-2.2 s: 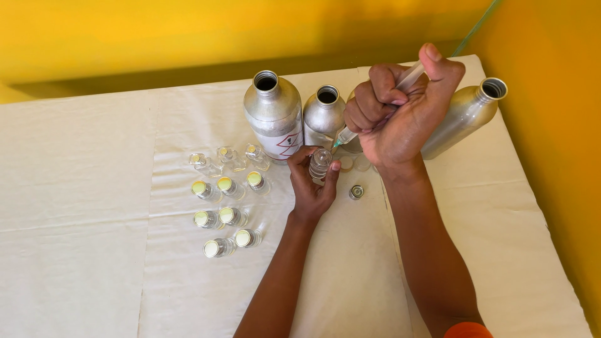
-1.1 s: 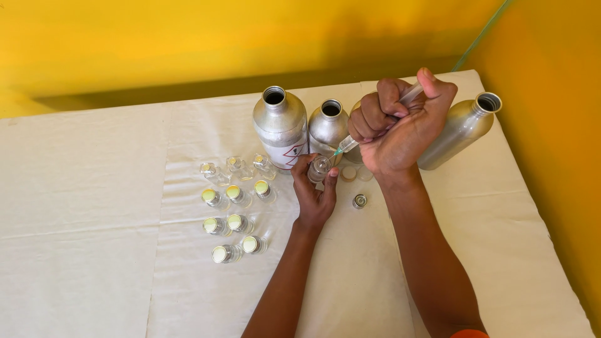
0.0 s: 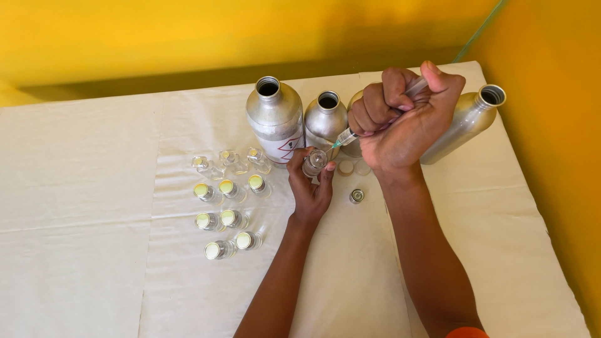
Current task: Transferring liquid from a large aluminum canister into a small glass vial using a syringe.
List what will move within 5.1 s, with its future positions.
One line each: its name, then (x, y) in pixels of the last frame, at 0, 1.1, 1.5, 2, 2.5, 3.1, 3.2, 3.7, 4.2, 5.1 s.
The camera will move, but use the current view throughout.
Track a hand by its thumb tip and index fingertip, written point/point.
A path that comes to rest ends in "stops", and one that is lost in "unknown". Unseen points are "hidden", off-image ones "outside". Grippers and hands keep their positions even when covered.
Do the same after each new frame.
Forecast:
clear plastic syringe with green needle hub: (383, 110) (363, 108) (367, 103) (366, 107) (371, 112) (377, 111) (379, 107) (380, 105) (377, 106) (385, 94)
left hand: (332, 163)/(309, 149) (340, 166)/(317, 149) (340, 167)/(318, 149) (339, 165)/(319, 147) (342, 165)/(321, 147) (332, 165)/(322, 144) (334, 164)/(318, 146) (334, 166)/(312, 149) (328, 169)/(321, 145) (331, 169)/(323, 146)
right hand: (434, 68)/(414, 109) (396, 81)/(375, 98) (403, 75)/(365, 91) (408, 87)/(360, 98) (419, 74)/(379, 118) (431, 68)/(390, 114) (437, 63)/(395, 109) (433, 63)/(402, 102) (431, 64)/(394, 99) (430, 58)/(389, 64)

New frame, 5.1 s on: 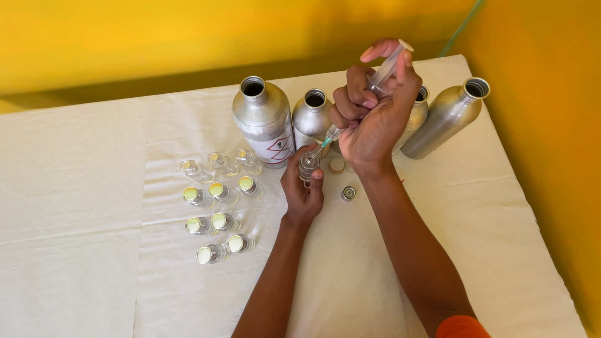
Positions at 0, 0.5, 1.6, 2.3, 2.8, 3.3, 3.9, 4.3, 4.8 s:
clear plastic syringe with green needle hub: (368, 93) (368, 94) (374, 99) (371, 100) (366, 98) (366, 101) (371, 103) stops
right hand: (410, 56)/(371, 63) (411, 64)/(369, 77) (428, 55)/(392, 94) (416, 70)/(382, 95) (398, 71)/(362, 85) (401, 73)/(350, 76) (427, 65)/(373, 111) (423, 65)/(379, 111) (414, 65)/(383, 107)

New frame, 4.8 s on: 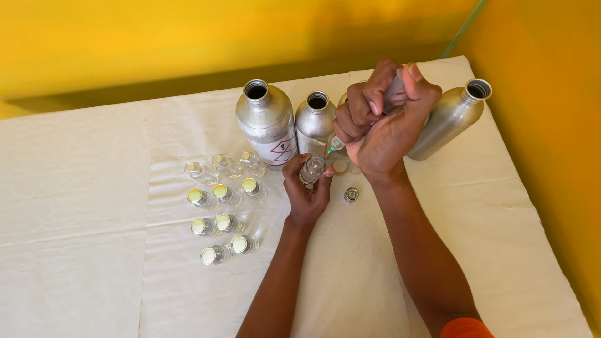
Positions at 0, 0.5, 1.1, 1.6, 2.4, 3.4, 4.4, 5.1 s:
clear plastic syringe with green needle hub: (370, 109) (367, 110) (363, 112) (360, 110) (364, 110) outside (550, 65) (508, 66)
left hand: (331, 169)/(305, 155) (331, 171)/(315, 158) stops
right hand: (415, 67)/(385, 108) (410, 69)/(382, 108) (411, 79)/(374, 102) (386, 86)/(364, 105) (405, 77)/(375, 113) outside outside/(583, 68) (540, 44)/(516, 19)

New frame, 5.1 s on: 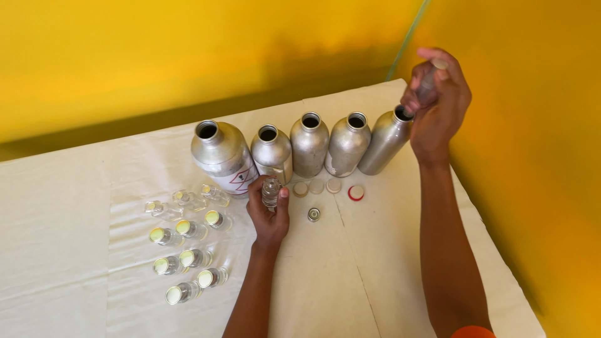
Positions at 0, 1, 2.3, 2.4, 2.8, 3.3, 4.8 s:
right hand: (442, 74)/(421, 54) (432, 82)/(442, 70) (437, 75)/(431, 77) (437, 75)/(429, 78) (439, 75)/(430, 77) (443, 72)/(431, 75) (451, 70)/(443, 71)

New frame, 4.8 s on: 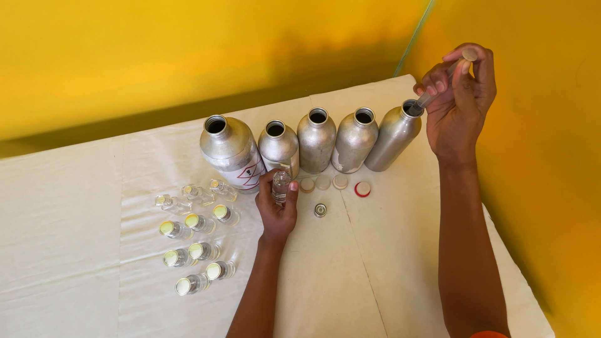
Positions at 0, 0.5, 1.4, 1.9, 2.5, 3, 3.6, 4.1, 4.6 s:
clear plastic syringe with green needle hub: (439, 84) (440, 83) (441, 82) (441, 82) (443, 82) (445, 80) (445, 80) (452, 72) (441, 77)
right hand: (462, 62)/(453, 63) (462, 62)/(453, 61) (463, 59)/(455, 60) (462, 61)/(454, 59) (464, 59)/(457, 55) (468, 58)/(458, 54) (471, 57)/(457, 55) (439, 73)/(465, 36) (426, 81)/(451, 53)

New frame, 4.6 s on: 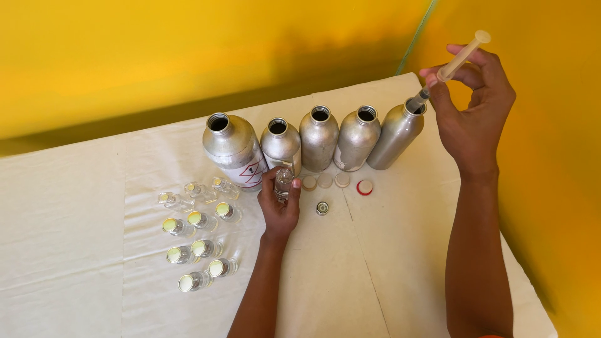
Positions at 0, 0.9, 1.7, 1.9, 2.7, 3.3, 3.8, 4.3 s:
clear plastic syringe with green needle hub: (443, 76) (452, 74) (492, 74) (517, 76) (348, 143) (328, 148) (320, 151) (321, 158)
right hand: (428, 80)/(453, 52) (437, 77)/(467, 60) (472, 72)/(506, 58) (502, 69)/(538, 55) (417, 135)/(357, 155) (379, 133)/(341, 159) (360, 131)/(336, 161) (358, 138)/(335, 169)

